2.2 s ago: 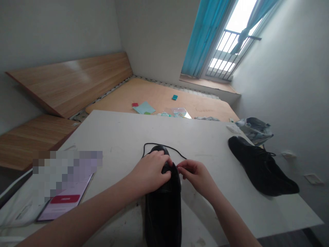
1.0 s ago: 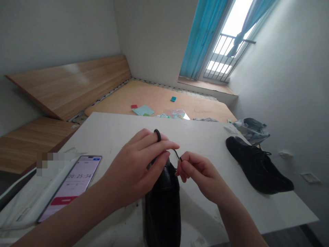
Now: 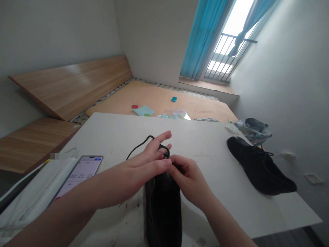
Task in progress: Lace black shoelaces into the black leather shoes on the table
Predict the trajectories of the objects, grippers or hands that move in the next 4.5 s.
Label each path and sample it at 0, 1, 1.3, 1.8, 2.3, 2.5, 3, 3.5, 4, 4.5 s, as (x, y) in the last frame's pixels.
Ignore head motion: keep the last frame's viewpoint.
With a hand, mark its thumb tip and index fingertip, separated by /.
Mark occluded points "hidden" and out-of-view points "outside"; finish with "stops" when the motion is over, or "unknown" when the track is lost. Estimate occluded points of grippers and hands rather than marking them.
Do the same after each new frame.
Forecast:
black shoelace: (160, 148) (150, 162) (153, 160) (145, 161) (151, 163) (152, 164) (164, 153) (171, 161) (170, 155) (172, 156)
left hand: (166, 156)/(172, 135) (145, 164)/(154, 172) (154, 163)/(155, 168) (125, 151)/(122, 158) (145, 166)/(142, 174) (147, 166)/(150, 166) (161, 152)/(158, 160) (164, 172)/(166, 163) (165, 154)/(168, 152) (169, 151)/(172, 151)
right hand: (163, 164)/(161, 171) (150, 162)/(155, 167) (155, 157)/(161, 168) (161, 157)/(159, 163) (161, 166)/(154, 165) (157, 169)/(154, 169) (164, 151)/(162, 152) (169, 147)/(166, 148) (175, 145)/(176, 139) (172, 149)/(176, 140)

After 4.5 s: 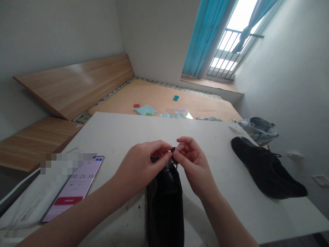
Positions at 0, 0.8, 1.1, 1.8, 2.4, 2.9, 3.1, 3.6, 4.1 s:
black leather shoe: (165, 198) (165, 198) (164, 201) (164, 205) (163, 205) (163, 205) (164, 205) (164, 205) hidden
black shoelace: (173, 159) (172, 161) (190, 174) (185, 200) (172, 201) (193, 194) (196, 196) (186, 220) (184, 163)
left hand: (170, 154)/(174, 154) (174, 153)/(171, 159) (167, 151)/(175, 154) (161, 163)/(170, 163) (165, 154)/(167, 159) (159, 170)/(161, 168) (161, 166)/(155, 170) (161, 167)/(172, 164) unknown
right hand: (174, 152)/(178, 141) (172, 155)/(169, 153) (229, 157)/(230, 162) outside (180, 242)/outside (243, 190)/(241, 204) (245, 192)/(241, 206) unknown

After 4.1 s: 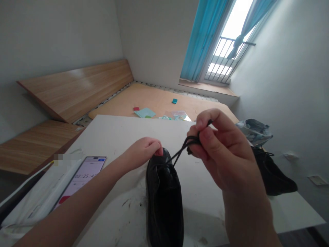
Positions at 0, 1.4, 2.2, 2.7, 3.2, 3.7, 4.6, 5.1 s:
black leather shoe: hidden (166, 187) (163, 192) (164, 195) stops
black shoelace: (181, 150) (168, 159) (173, 165) (175, 166) (173, 158) (158, 164) (156, 166) (156, 167)
right hand: (196, 125)/(198, 129) (204, 123)/(202, 121) (180, 171)/(179, 176) (177, 171)/(173, 175) (178, 163)/(175, 172) (167, 169)/(162, 171) (162, 174)/(158, 175) (161, 175)/(158, 176)

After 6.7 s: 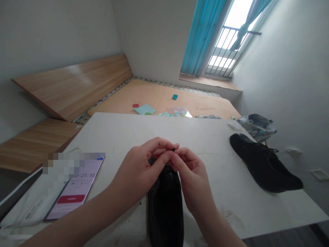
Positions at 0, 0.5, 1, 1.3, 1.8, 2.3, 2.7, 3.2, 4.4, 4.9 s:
black shoelace: (170, 163) (173, 158) (175, 168) (168, 184) (177, 173) (171, 168) (169, 147) (172, 161) (178, 164) (175, 165)
left hand: (173, 152)/(176, 151) (176, 156)/(179, 160) (159, 165)/(167, 164) (162, 165)/(166, 165) (167, 182)/(173, 159) unknown
right hand: (170, 154)/(171, 157) (170, 155)/(164, 161) (186, 168)/(189, 180) (170, 201)/(180, 221) (181, 162)/(187, 187) (170, 156)/(176, 180) (174, 126)/(174, 134) (187, 128)/(185, 136) (179, 175)/(177, 181) (178, 169)/(175, 181)

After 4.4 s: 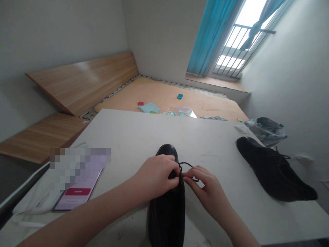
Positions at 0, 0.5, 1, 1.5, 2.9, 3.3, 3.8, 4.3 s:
black shoelace: (184, 165) (183, 166) (161, 165) (163, 170) (181, 168) (179, 167) (176, 166) (183, 173)
left hand: (177, 177)/(178, 180) (181, 170)/(174, 180) (149, 172)/(148, 185) (159, 174)/(152, 183) (178, 149)/(183, 158) (180, 153)/(183, 154) (185, 164)/(184, 166) (167, 165)/(164, 171)
right hand: (185, 177)/(183, 182) (187, 170)/(183, 182) (176, 170)/(167, 168) (168, 176)/(165, 180) (194, 157)/(185, 164) (186, 158)/(181, 163) (177, 162)/(173, 177) (200, 159)/(197, 177)

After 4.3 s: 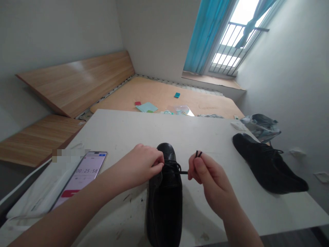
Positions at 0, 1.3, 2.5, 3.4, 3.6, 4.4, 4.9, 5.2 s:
black shoelace: (178, 170) (198, 173) (171, 160) (174, 163) (170, 170) (172, 169) (168, 168) (168, 169)
right hand: (194, 155)/(192, 173) (217, 160)/(200, 200) (177, 160)/(183, 173) (189, 153)/(188, 164) (192, 156)/(190, 165) (179, 167)/(182, 175) (186, 171)/(185, 173) (191, 173)/(180, 169)

